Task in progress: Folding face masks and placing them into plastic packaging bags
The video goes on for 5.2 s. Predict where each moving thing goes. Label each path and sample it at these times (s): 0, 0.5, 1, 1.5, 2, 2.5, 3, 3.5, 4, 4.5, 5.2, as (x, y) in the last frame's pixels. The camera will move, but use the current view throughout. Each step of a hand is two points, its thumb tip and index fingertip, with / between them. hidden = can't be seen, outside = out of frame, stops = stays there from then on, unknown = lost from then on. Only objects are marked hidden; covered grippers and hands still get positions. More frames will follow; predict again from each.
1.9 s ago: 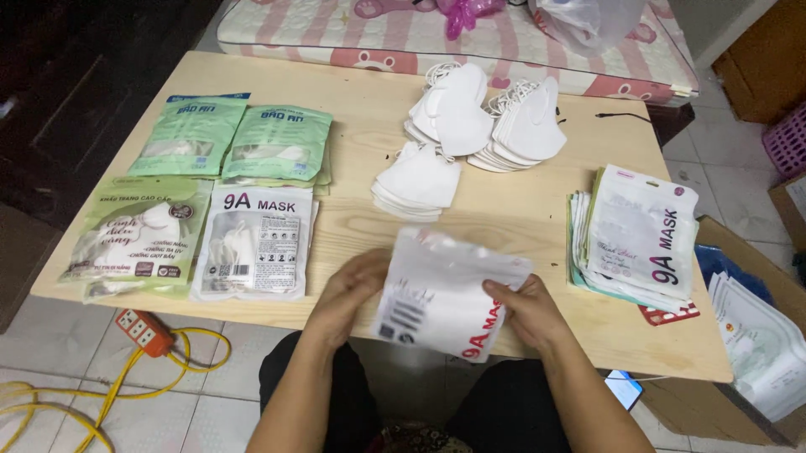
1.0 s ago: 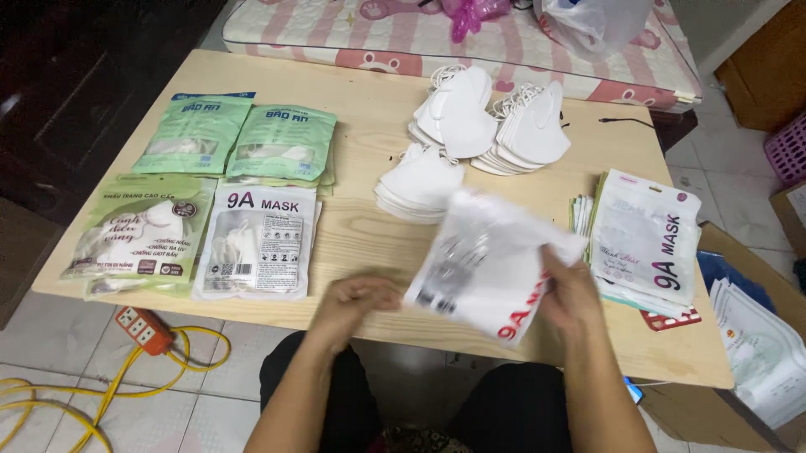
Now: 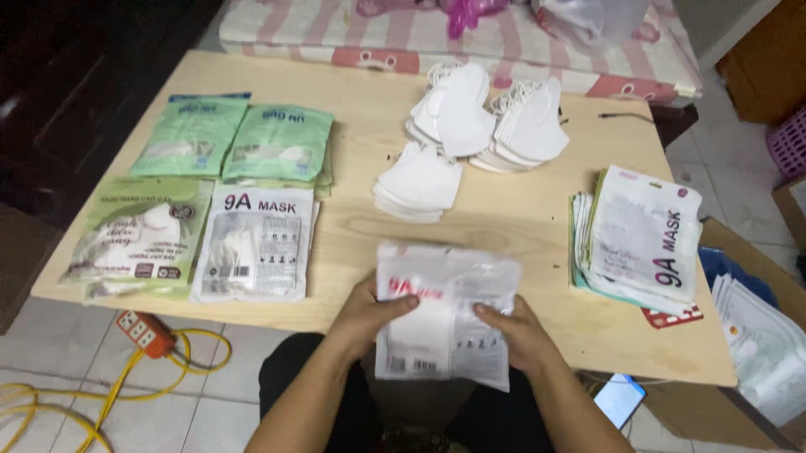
white mask package with red 9A lettering: (446, 312) (444, 302) (386, 283) (132, 255) (154, 230) (138, 231) stops
fanned stack of white masks: (417, 182) (417, 182) (417, 182) (417, 182) (417, 182) (417, 182) (413, 181) (416, 179) (478, 225) (471, 228) (475, 234)
left hand: (419, 302)/(409, 281) (394, 280)/(404, 281) (371, 318)/(390, 295) (128, 282)/(134, 250) (135, 271)/(162, 226) (137, 272)/(135, 215) (354, 206)/(345, 185) (343, 212)/(337, 194) (354, 216)/(350, 198) (370, 220)/(368, 204) (375, 223)/(375, 211)
right hand: (477, 309)/(478, 296) (483, 286)/(474, 285) (429, 267)/(420, 259) (398, 281)/(382, 270) (427, 269)/(416, 258) (455, 230)/(453, 223) (411, 220)/(411, 178) (420, 214)/(416, 180) (500, 219)/(485, 199) (475, 228)/(469, 197) (447, 276)/(454, 233)

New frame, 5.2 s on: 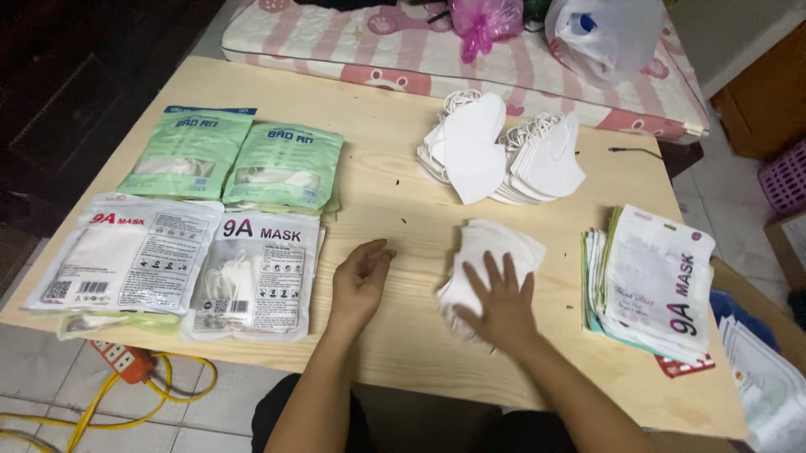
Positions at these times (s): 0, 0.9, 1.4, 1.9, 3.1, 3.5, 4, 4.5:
fanned stack of white masks: (491, 271) (508, 243) stops
bunch of folded white masks: hidden hidden (458, 313) (432, 296) (432, 304) (438, 312) (424, 290) (415, 287)
white folded face mask: hidden hidden (506, 266) (490, 273) (450, 312) (443, 313) hidden hidden
left hand: (387, 255)/(386, 241) (411, 271)/(412, 259) (446, 290)/(441, 310) (411, 269)/(425, 272) (416, 275)/(436, 281) (427, 280)/(443, 288) (406, 269)/(419, 270) (394, 263)/(406, 262)
right hand: (456, 310)/(464, 264) (494, 278)/(502, 254) (455, 312)/(463, 300) (493, 271)/(505, 251) (456, 294)/(454, 290) (446, 294)/(446, 296) (489, 267)/(496, 248) (494, 274)/(504, 251)

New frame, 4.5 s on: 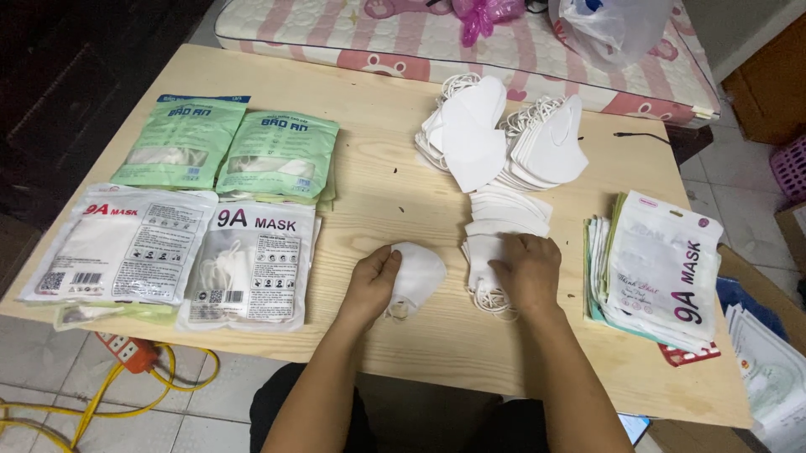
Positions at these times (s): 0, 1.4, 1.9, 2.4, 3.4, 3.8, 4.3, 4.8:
bunch of folded white masks: (414, 276) (431, 297) (428, 288) (421, 282) (435, 295) (426, 278) (427, 282) (419, 278)
white folded face mask: (492, 266) (445, 297) hidden hidden hidden hidden hidden hidden
white folded face mask: hidden (508, 258) (508, 258) (493, 263) (450, 293) hidden hidden hidden
white folded face mask: hidden hidden hidden hidden (509, 257) (509, 257) (499, 263) (482, 286)
left hand: (393, 252)/(405, 250) (423, 266)/(436, 270) (409, 259)/(421, 258) (403, 256)/(415, 254) (423, 268)/(436, 264) (403, 256)/(413, 248) (405, 259)/(414, 253) (410, 258)/(419, 253)
right hand: (496, 262)/(505, 239) (449, 275)/(448, 275) (494, 260)/(502, 237) (498, 249)/(499, 243) (448, 269)/(452, 265) (489, 264)/(501, 236) (502, 254)/(505, 247) (496, 265)/(494, 257)

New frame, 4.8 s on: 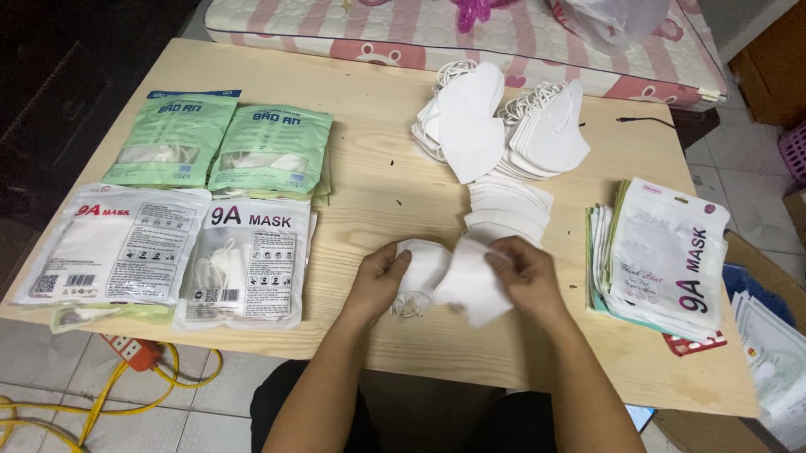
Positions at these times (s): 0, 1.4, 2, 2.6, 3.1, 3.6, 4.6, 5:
bunch of folded white masks: (417, 272) (417, 268) (423, 275) (436, 294) (431, 284) (423, 277) (437, 290) (440, 283)
white folded face mask: hidden (492, 256) (487, 321) (445, 294) hidden hidden hidden hidden
white folded face mask: hidden hidden (504, 249) (504, 249) (504, 249) (488, 256) (446, 296) hidden
left hand: (407, 251)/(416, 246) (403, 246)/(408, 237) (415, 256)/(424, 250) (430, 267)/(438, 262) (411, 261)/(420, 255) (404, 250)/(411, 246) (430, 266)/(436, 260) (428, 268)/(419, 225)
right hand: (494, 257)/(492, 249) (504, 235)/(507, 233) (465, 278)/(467, 275) (451, 265)/(451, 260) (493, 255)/(501, 230) (515, 242)/(515, 234) (449, 266)/(450, 263) (446, 276)/(450, 261)

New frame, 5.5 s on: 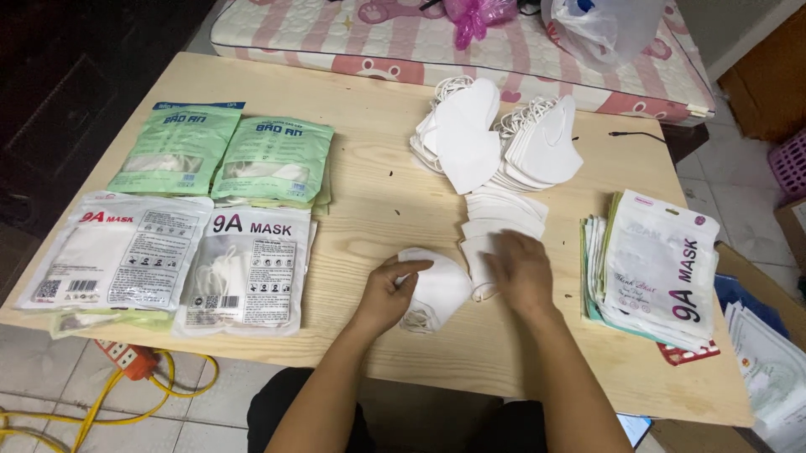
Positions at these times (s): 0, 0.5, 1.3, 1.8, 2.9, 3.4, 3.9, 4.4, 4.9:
white folded face mask: (485, 262) (474, 265) (432, 305) hidden hidden hidden hidden hidden hidden
white folded face mask: hidden hidden (502, 241) (489, 247) (451, 296) hidden hidden hidden hidden
white folded face mask: hidden hidden hidden hidden (493, 242) (493, 242) (500, 245) (468, 288) (453, 295)
left hand: (416, 276)/(431, 265) (412, 271)/(423, 260) (427, 267)/(432, 268) (424, 269)/(426, 271) (424, 265)/(435, 270) (422, 268)/(432, 269) (418, 264)/(424, 263) (421, 263)/(428, 265) (432, 269)/(440, 268)
right hand: (487, 256)/(497, 237) (503, 253)/(506, 244) (453, 275)/(453, 270) (491, 258)/(511, 217) (459, 276)/(464, 273) (492, 244)/(502, 223) (513, 240)/(516, 232) (471, 273)/(475, 267) (456, 280)/(460, 273)

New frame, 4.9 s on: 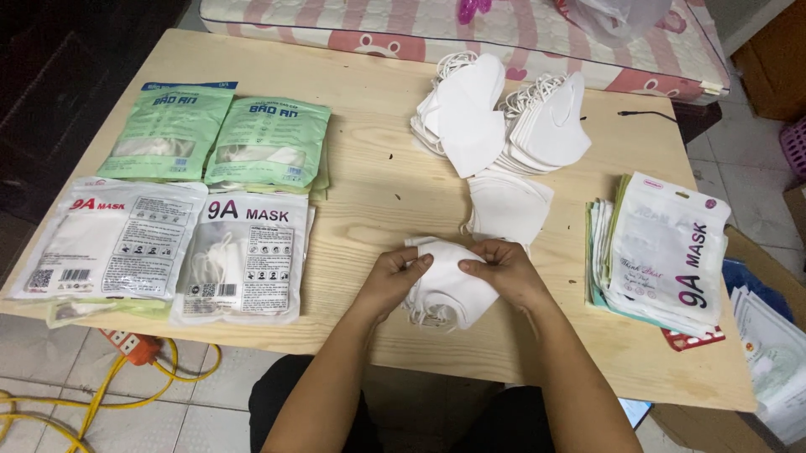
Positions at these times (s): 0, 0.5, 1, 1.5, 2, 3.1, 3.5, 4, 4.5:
white folded face mask: hidden (495, 213) (501, 218) (461, 283) hidden hidden hidden hidden hidden
white folded face mask: hidden hidden hidden hidden hidden (469, 277) (457, 283) (454, 284) hidden
left hand: (433, 255)/(441, 254) (426, 253)/(430, 253) (419, 252)/(422, 251) (427, 253)/(434, 254) (432, 257)/(436, 259) (422, 248)/(427, 248) (429, 253)/(434, 251) (438, 261)/(438, 254) (427, 254)/(428, 251)
right hand: (457, 266)/(461, 258) (494, 217)/(510, 183) (520, 213)/(530, 205) (462, 262)/(466, 251) (480, 229)/(478, 222) (475, 255)/(478, 241) (452, 260)/(452, 250) (451, 261)/(450, 252) (502, 210)/(518, 180)

